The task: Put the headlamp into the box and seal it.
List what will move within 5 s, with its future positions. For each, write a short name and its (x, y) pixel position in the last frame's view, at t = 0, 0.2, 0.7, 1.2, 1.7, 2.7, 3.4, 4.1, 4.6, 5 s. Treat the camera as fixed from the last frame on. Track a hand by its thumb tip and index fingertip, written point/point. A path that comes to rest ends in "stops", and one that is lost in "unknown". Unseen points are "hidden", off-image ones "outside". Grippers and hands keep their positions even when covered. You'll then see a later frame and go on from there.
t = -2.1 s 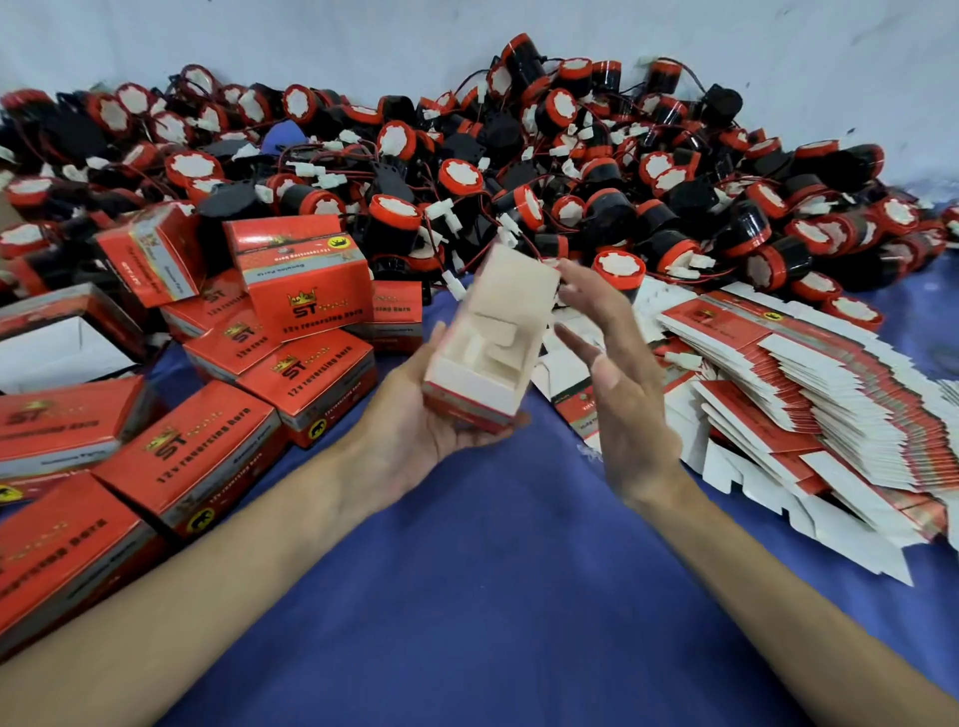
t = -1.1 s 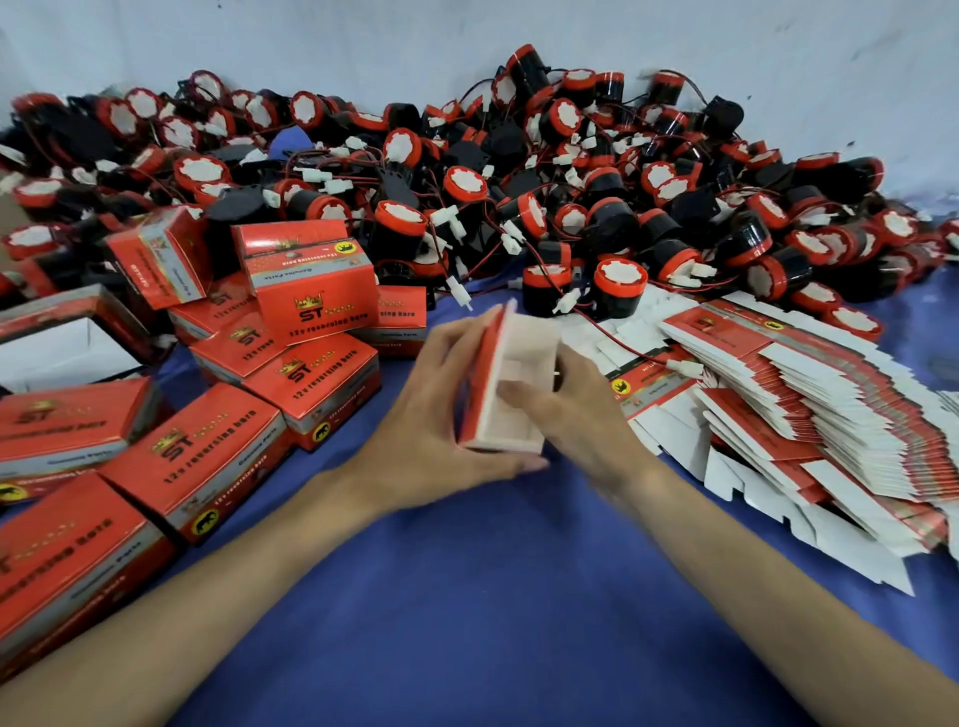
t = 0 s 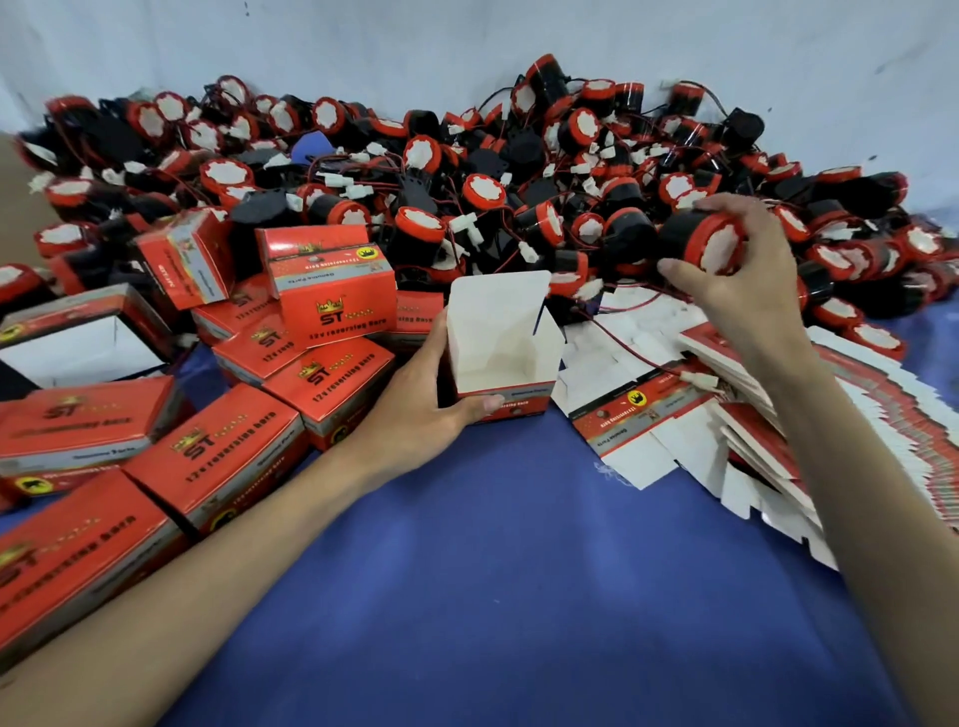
red cardboard box: (503, 370) (502, 370) (504, 384) (496, 382) (502, 383) (508, 393) (512, 394) stops
red and black headlamp: (701, 243) (685, 205) (513, 334) (479, 363) (488, 368) hidden hidden hidden hidden (513, 376)
left hand: (500, 393)/(470, 296) (501, 393)/(468, 294) (503, 399)/(484, 308) (498, 395)/(484, 315) (497, 374)/(483, 338) (513, 391)/(496, 355) (528, 407)/(505, 346) (521, 410)/(505, 354) (531, 417)/(504, 337) (508, 393)/(480, 327)
right hand: (658, 258)/(697, 203) (655, 240)/(711, 140) (499, 383)/(465, 294) (479, 376)/(490, 331) (566, 349)/(568, 326) (460, 333)/(473, 360) (469, 369)/(479, 405) (473, 369)/(472, 399) (489, 391)/(477, 400) (566, 323)/(551, 314)

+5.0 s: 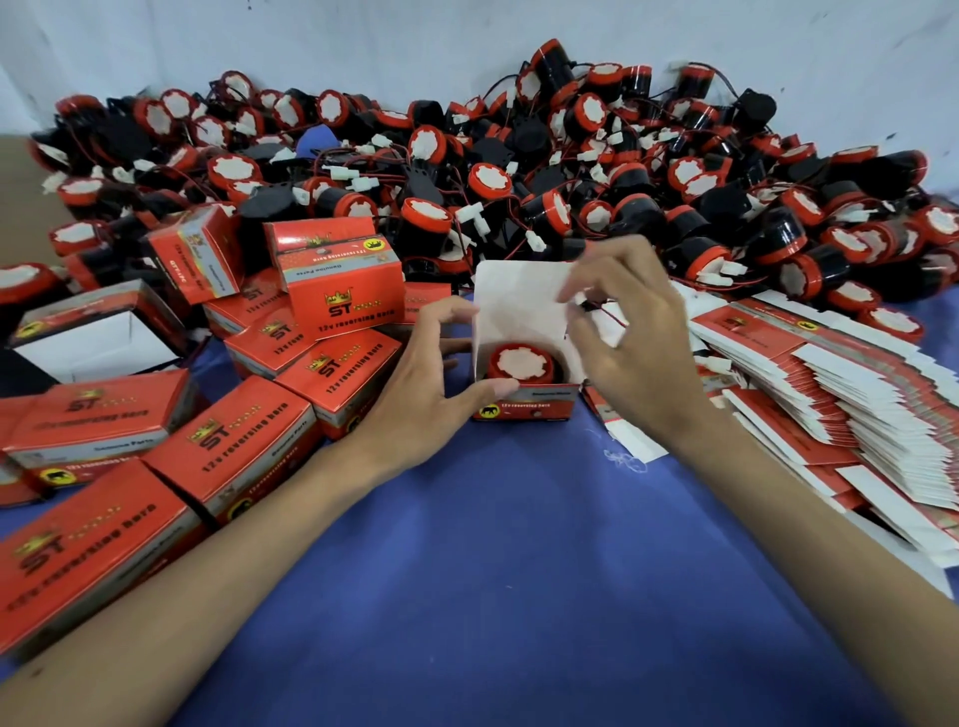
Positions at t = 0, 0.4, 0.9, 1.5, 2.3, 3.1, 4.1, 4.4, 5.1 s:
red cardboard box: (524, 381) (519, 383) (522, 386) (524, 387) (513, 392) (511, 394) (495, 391) (500, 383) (226, 227)
red and white foldable carton: (622, 420) (622, 420) (622, 420) (622, 420) (622, 420) (622, 420) (622, 420) (622, 420) (665, 383)
left hand: (517, 383)/(488, 317) (514, 364)/(526, 350) (520, 367)/(518, 337) (503, 378)/(511, 354) (528, 397)/(522, 343) (523, 401)/(521, 339) (521, 406)/(521, 347) (517, 406)/(519, 342) (422, 305)/(473, 303)
right hand: (574, 311)/(559, 303) (570, 363)/(559, 333) (552, 357)/(543, 331) (552, 377)/(552, 358) (542, 398)/(535, 343) (540, 400)/(528, 363) (528, 396)/(511, 373) (540, 422)/(511, 371) (587, 395)/(627, 375)

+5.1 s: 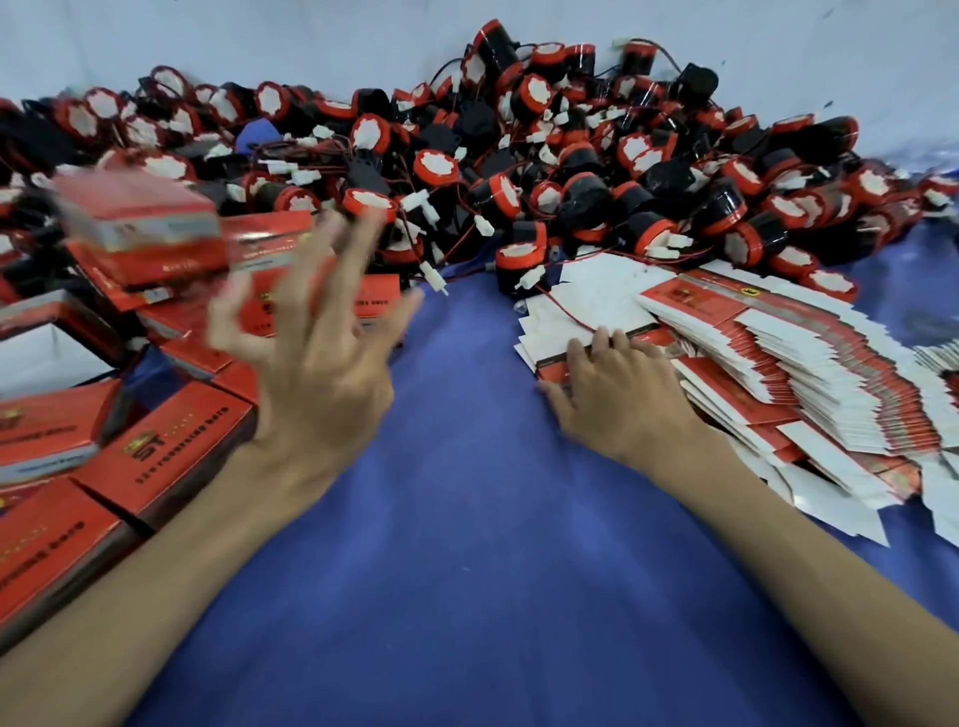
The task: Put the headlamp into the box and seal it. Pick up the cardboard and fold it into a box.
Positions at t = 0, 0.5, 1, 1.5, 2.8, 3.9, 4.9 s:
red cardboard box: (144, 228) (110, 343) stops
red and white foldable carton: (614, 357) (621, 356) (537, 390) (501, 407) (462, 406) (464, 403) (476, 389)
left hand: (357, 295)/(412, 291) (448, 392)/(469, 399) (456, 377)/(471, 351) (421, 330)/(443, 330) (474, 416)/(493, 374) (472, 400)/(497, 368) (443, 335)/(406, 308)
right hand: (541, 375)/(581, 353) (576, 406)/(547, 327) (487, 424)/(530, 328) (541, 444)/(476, 371) (417, 496)/(477, 292) (431, 466)/(468, 295) (512, 335)/(516, 265)

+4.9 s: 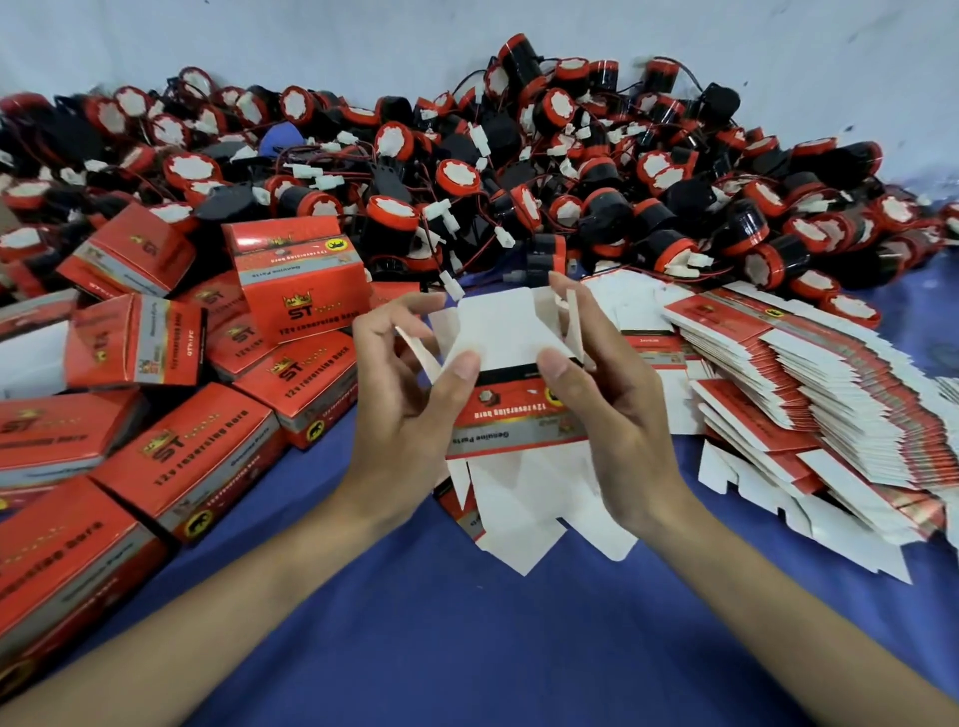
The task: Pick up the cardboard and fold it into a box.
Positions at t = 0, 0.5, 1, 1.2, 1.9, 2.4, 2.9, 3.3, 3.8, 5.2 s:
red and white foldable carton: (509, 408) (508, 410) (504, 416) (504, 411) (498, 427) (517, 411) (501, 388) (504, 391) (508, 383) (469, 340)
left hand: (470, 349)/(433, 320) (474, 341)/(449, 320) (470, 351)/(488, 372) (469, 353)/(481, 382) (467, 359)/(486, 386) (549, 431)/(525, 366) (530, 399)/(497, 341) (525, 406)/(498, 337) (525, 399)/(503, 343) (403, 316)/(469, 317)
right hand: (538, 350)/(544, 281) (542, 347)/(545, 299) (536, 346)/(515, 333) (533, 342)/(504, 348) (529, 351)/(494, 366) (551, 332)/(529, 365) (533, 352)/(522, 323) (555, 359)/(524, 331) (539, 326)/(513, 330) (500, 265)/(501, 274)

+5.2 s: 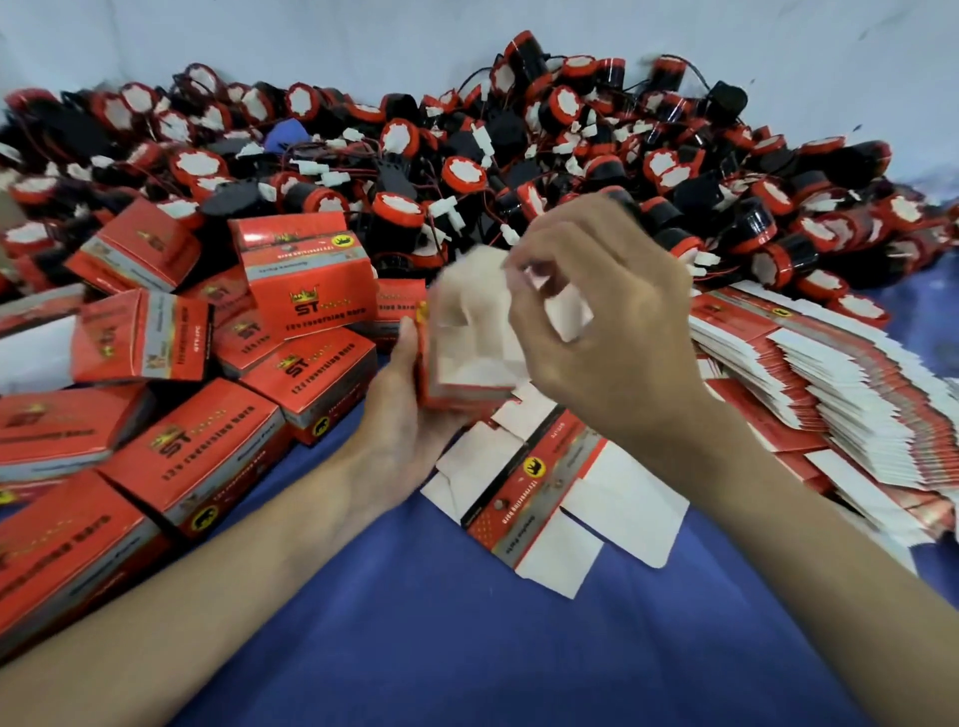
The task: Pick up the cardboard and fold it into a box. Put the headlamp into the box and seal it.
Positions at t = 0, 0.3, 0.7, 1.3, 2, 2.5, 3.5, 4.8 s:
red and white foldable carton: (477, 337) (482, 358) (492, 356) (480, 362) (491, 357) (488, 359) (504, 384) (499, 386)
red and black headlamp: (552, 269) (552, 269) (552, 269) (552, 269) (552, 269) (570, 233) (476, 315) (487, 366)
left hand: (410, 314)/(475, 314) (410, 321)/(478, 325) (427, 330)/(455, 334) (478, 349)/(453, 284) (491, 397)/(452, 333) (497, 400)/(457, 330) (499, 419)/(478, 344) (501, 427)/(485, 342)
right hand: (510, 262)/(510, 271) (467, 364)/(481, 365) (478, 346)/(466, 321) (490, 365)/(469, 338) (581, 216)/(551, 205) (546, 254)/(579, 208) (499, 320)/(465, 266) (478, 399)/(492, 342)

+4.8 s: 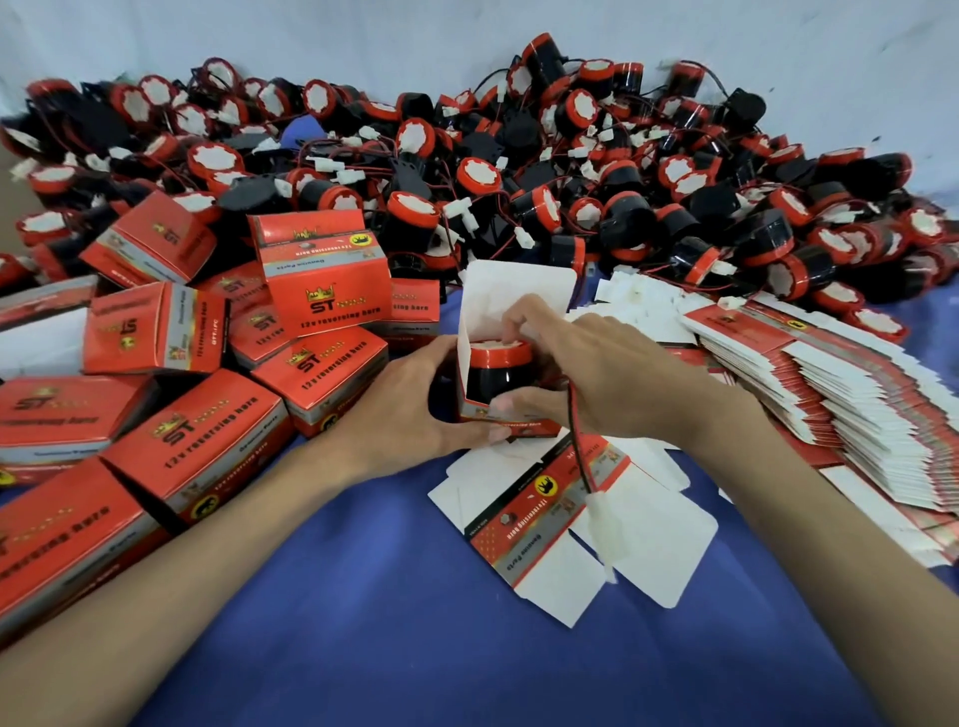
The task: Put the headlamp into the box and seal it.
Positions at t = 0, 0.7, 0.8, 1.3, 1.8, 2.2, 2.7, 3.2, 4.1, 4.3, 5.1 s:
red and black headlamp: (501, 370) (495, 368) (492, 369) (493, 373) (500, 380) hidden hidden hidden hidden (511, 386) hidden
left hand: (510, 432)/(497, 345) (508, 423)/(495, 345) (512, 422)/(493, 346) (508, 424)/(495, 343) (517, 358)/(482, 368) (507, 383)/(498, 367) (534, 393)/(506, 348) (517, 403)/(502, 361) (497, 346)/(503, 366) (506, 355)/(507, 343) (526, 418)/(516, 351)
right hand: (489, 403)/(505, 346) (514, 363)/(492, 344) (516, 367)/(491, 351) (529, 343)/(555, 337) (511, 338)/(498, 342) (483, 354)/(469, 368) (481, 298)/(471, 382) (482, 367)/(468, 382) (494, 399)/(486, 410) (556, 340)/(532, 323) (542, 384)/(528, 345)

